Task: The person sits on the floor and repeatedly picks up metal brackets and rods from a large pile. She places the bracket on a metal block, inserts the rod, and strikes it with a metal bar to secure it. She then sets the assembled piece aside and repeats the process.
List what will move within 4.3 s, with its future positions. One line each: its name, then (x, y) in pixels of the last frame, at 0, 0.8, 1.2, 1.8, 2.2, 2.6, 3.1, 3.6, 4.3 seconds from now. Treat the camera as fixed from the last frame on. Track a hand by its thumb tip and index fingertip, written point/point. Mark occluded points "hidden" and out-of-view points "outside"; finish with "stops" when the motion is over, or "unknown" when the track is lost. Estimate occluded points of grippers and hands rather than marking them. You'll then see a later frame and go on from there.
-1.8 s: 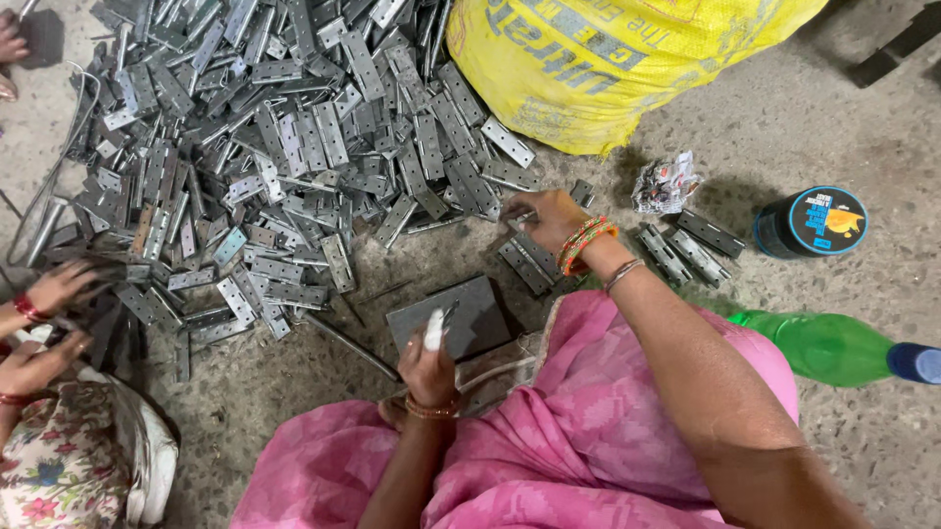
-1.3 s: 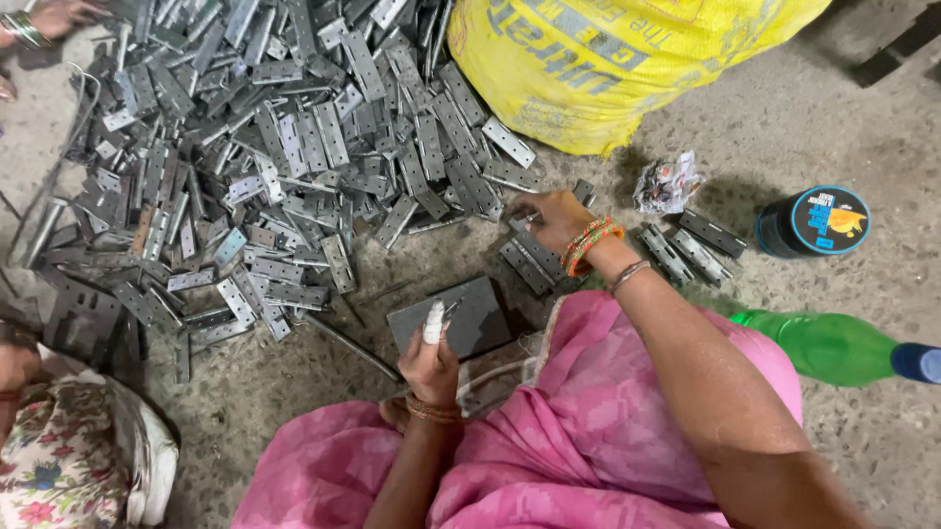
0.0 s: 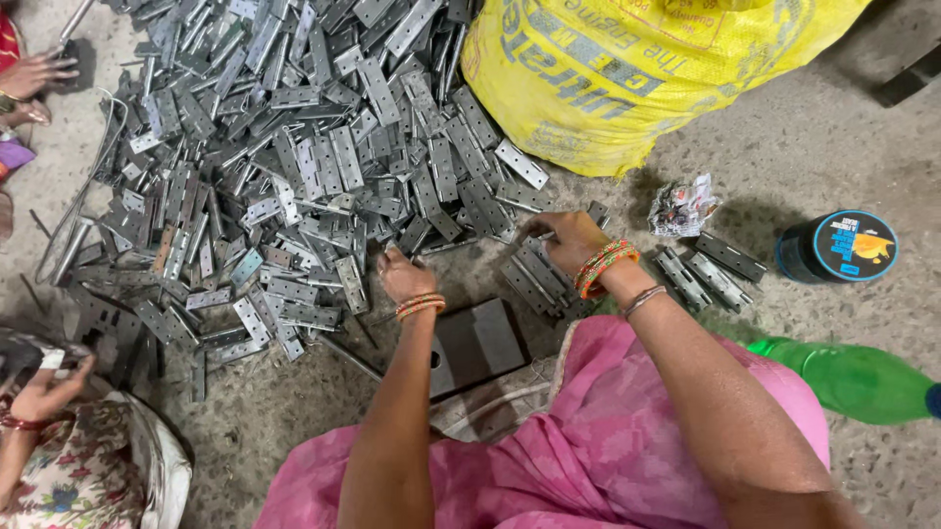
steel hinge bracket: (385, 253) (414, 321) (507, 287) (508, 283) (510, 284) (511, 286) (543, 267) (546, 271) hidden
steel hinge bracket: hidden hidden hidden hidden hidden hidden hidden (422, 185) (359, 294)
left hand: (412, 255)/(393, 244) (426, 338)/(414, 338) (511, 309)/(502, 313) (498, 297)/(504, 292) (501, 304)/(500, 300) (502, 298)/(505, 299) (501, 285)/(485, 274) (454, 204)/(424, 189) (390, 309)/(374, 311)
right hand: (551, 243)/(528, 225) (549, 247)/(528, 234) (499, 277)/(513, 249) (503, 271)/(513, 240) (507, 273)/(512, 239) (522, 272)/(520, 235) (563, 262)/(551, 236) (559, 253)/(546, 225) (538, 272)/(519, 253)

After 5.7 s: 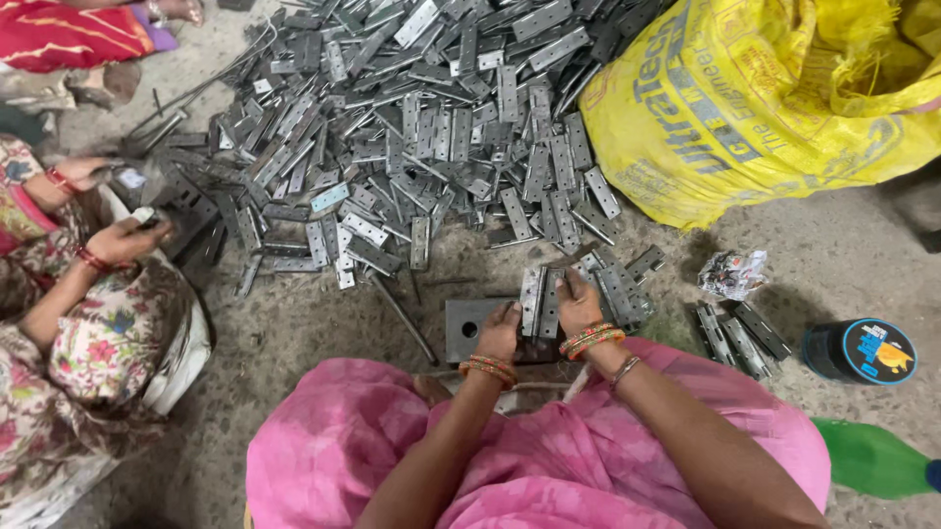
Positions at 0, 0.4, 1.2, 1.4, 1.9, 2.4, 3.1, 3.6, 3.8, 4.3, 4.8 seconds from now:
long metal striking bar: (404, 317) (392, 307) (452, 303) (499, 312) (365, 338) stops
bunch of thin hinge pins: hidden hidden hidden hidden hidden (419, 303) (478, 300) hidden hidden hidden hidden
steel hinge bracket: (535, 301) (556, 301) (531, 303) (533, 310) (591, 282) (605, 284) hidden hidden hidden hidden hidden
steel hinge bracket: hidden hidden hidden hidden (597, 223) (597, 223) (607, 210) (520, 298) (521, 308) (531, 330) (477, 257)
left hand: (516, 299)/(514, 296) (432, 324)/(401, 319) (458, 330)/(452, 308) (497, 333)/(490, 329) (394, 339)/(399, 345) (432, 305)/(430, 297) (485, 300)/(488, 293) (517, 280)/(514, 271) (532, 297)/(534, 292) (552, 320)/(557, 317) (495, 275)/(485, 268)
right hand: (557, 276)/(557, 265) (540, 281)/(548, 266) (521, 306)/(518, 285) (522, 308)/(518, 293) (579, 291)/(589, 271) (616, 247)/(627, 222) (623, 222)/(635, 196) (520, 258)/(536, 246) (530, 264)/(537, 254) (546, 277)/(576, 273) (569, 283)/(568, 284)

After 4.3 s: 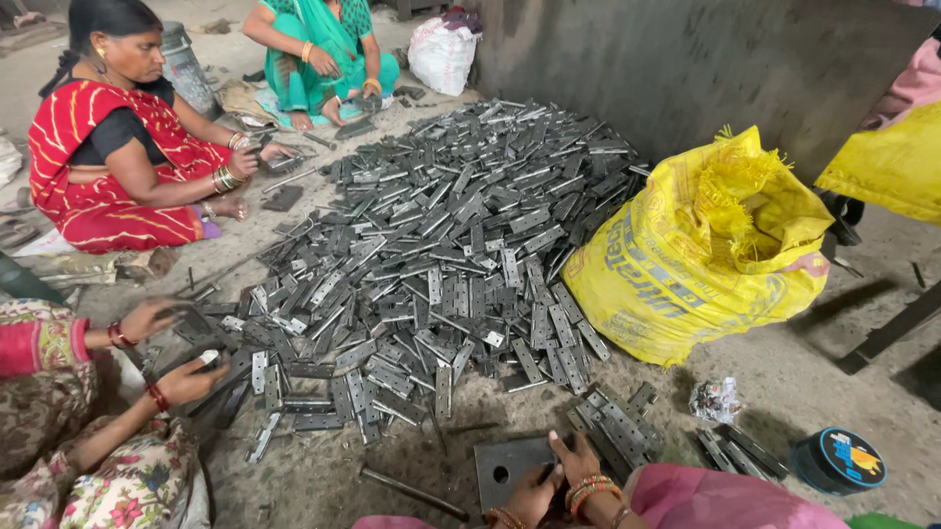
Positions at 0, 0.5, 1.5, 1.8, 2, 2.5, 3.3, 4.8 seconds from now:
long metal striking bar: (413, 492) (413, 492) (413, 492) (413, 492) (413, 492) (413, 492) (403, 484) (536, 487)
steel hinge bracket: (553, 473) (496, 404) (562, 473) (572, 458) (566, 462) (546, 479) (544, 466) (563, 469)
left hand: (563, 469)/(566, 468) (504, 428)/(492, 421) (566, 486)/(551, 475) (565, 496)/(554, 466) (553, 486)/(535, 459) (533, 487)/(521, 476) (414, 490)/(408, 499) (505, 511)/(491, 515)
right hand: (550, 425)/(575, 422) (571, 432)/(568, 435) (579, 446)/(577, 456) (582, 450)/(582, 451) (583, 447)/(581, 452) (559, 452)/(551, 461) (547, 479)/(557, 456) (558, 486)/(582, 477)

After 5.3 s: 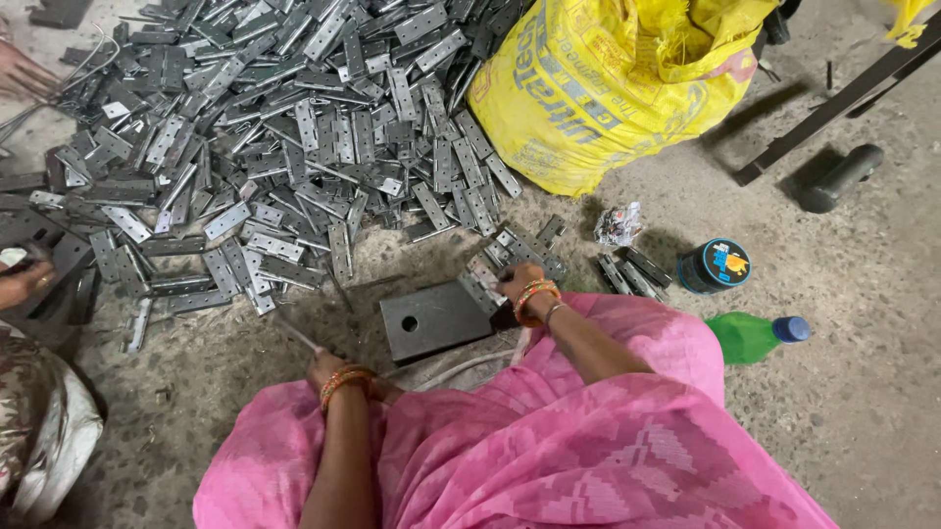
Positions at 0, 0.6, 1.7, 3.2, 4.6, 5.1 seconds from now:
long metal striking bar: (304, 338) (318, 352) stops
bunch of thin hinge pins: hidden (354, 334) hidden hidden (424, 328) hidden
steel hinge bracket: (487, 281) (509, 269) hidden hidden hidden hidden
steel hinge bracket: hidden (511, 230) (458, 277) (466, 287) (492, 259) hidden
left hand: (315, 347)/(336, 348) (370, 326)/(358, 326) (440, 325)/(408, 288) (464, 322)/(453, 306) (434, 326)/(438, 327) (421, 229)/(391, 231)
right hand: (488, 285)/(500, 277) (509, 235)/(515, 225) (470, 283)/(463, 271) (468, 263)/(474, 258) (506, 262)/(508, 245) (513, 232)/(508, 216)

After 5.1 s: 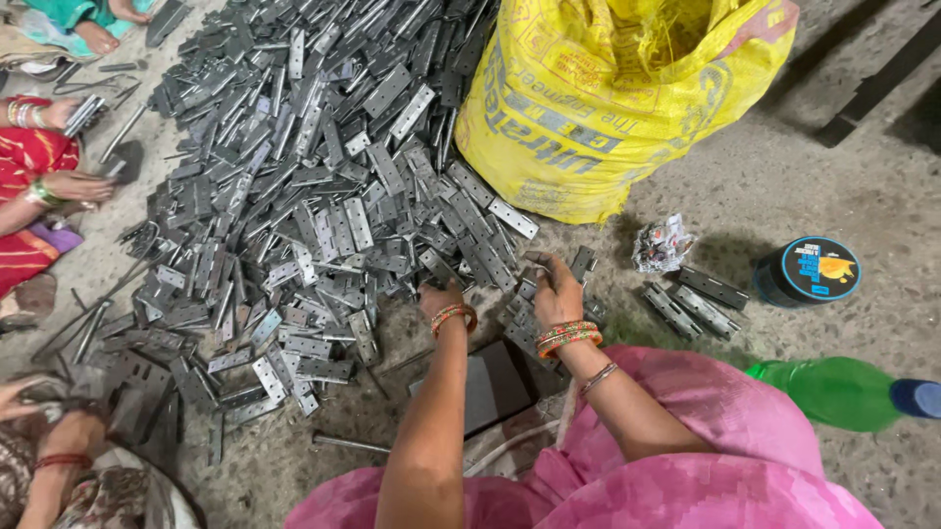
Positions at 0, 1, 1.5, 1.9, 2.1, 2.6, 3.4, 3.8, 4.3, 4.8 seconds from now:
steel hinge bracket: (440, 269) (450, 360) (485, 362) (479, 376) (476, 377) (470, 393) (481, 372) (487, 372) (483, 370) (470, 345)
stack of assembled steel hinges: hidden hidden hidden (551, 303) (551, 303) (551, 303) (552, 299) (555, 292) (555, 284) (525, 304)
left hand: (454, 278)/(427, 286) (452, 378)/(443, 368) (486, 373)/(476, 368) (477, 379)/(467, 380) (471, 380)/(464, 376) (462, 398)/(471, 384) (482, 380)/(481, 373) (489, 378)/(493, 376) (486, 376)/(496, 367) (474, 340)/(480, 331)
right hand: (542, 270)/(533, 253) (535, 270)/(530, 259) (475, 340)/(493, 317) (480, 357)/(475, 330) (479, 358)/(467, 330) (474, 372)/(459, 352) (553, 329)/(586, 275) (553, 327)/(590, 290) (545, 318)/(578, 296) (513, 307)/(525, 291)

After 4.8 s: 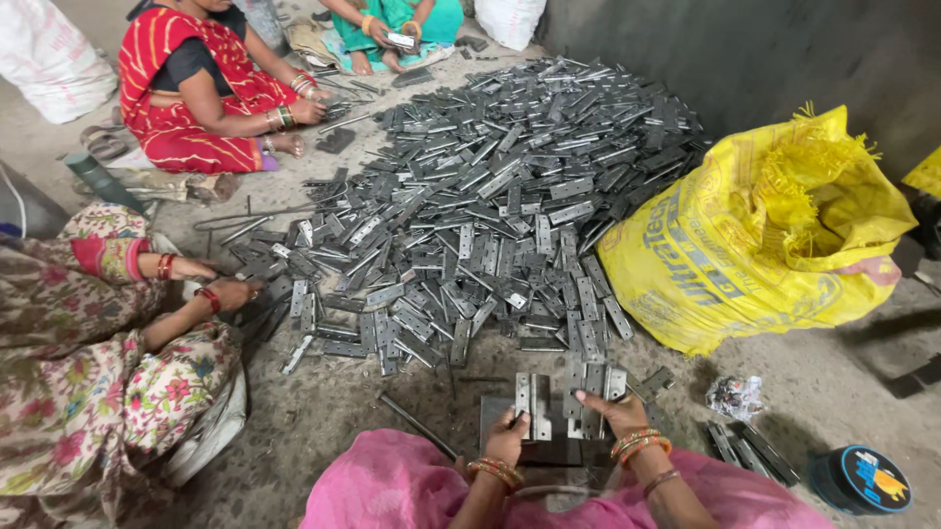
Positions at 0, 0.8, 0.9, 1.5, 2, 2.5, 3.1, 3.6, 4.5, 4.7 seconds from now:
bunch of thin hinge pins: hidden hidden hidden hidden hidden (473, 423) (478, 423) (481, 421) (486, 414) (503, 409)
steel hinge bracket: (532, 406) (490, 393) (432, 398) outside hidden hidden hidden hidden hidden hidden
stack of assembled steel hinges: (594, 397) (529, 366) (470, 367) outside hidden hidden hidden hidden hidden hidden
open steel hinge: hidden hidden hidden hidden hidden (620, 386) (620, 386) (620, 386) (656, 364) (602, 365)
left hand: (531, 407)/(534, 404) (526, 407)/(501, 386) (480, 406)/(449, 382) outside (279, 415)/(279, 409) (479, 427)/(480, 423) (491, 429)/(489, 429) (493, 426)/(492, 427) (500, 419)/(500, 415) (516, 421)/(508, 404)
right hand: (582, 394)/(591, 390) (502, 350)/(521, 330) (462, 347)/(474, 332) (481, 321)/(481, 312) (660, 373)/(669, 378) (586, 412)/(627, 387) (600, 423)/(632, 396) (609, 421)/(641, 400) (650, 378)/(684, 368) (605, 368)/(636, 347)

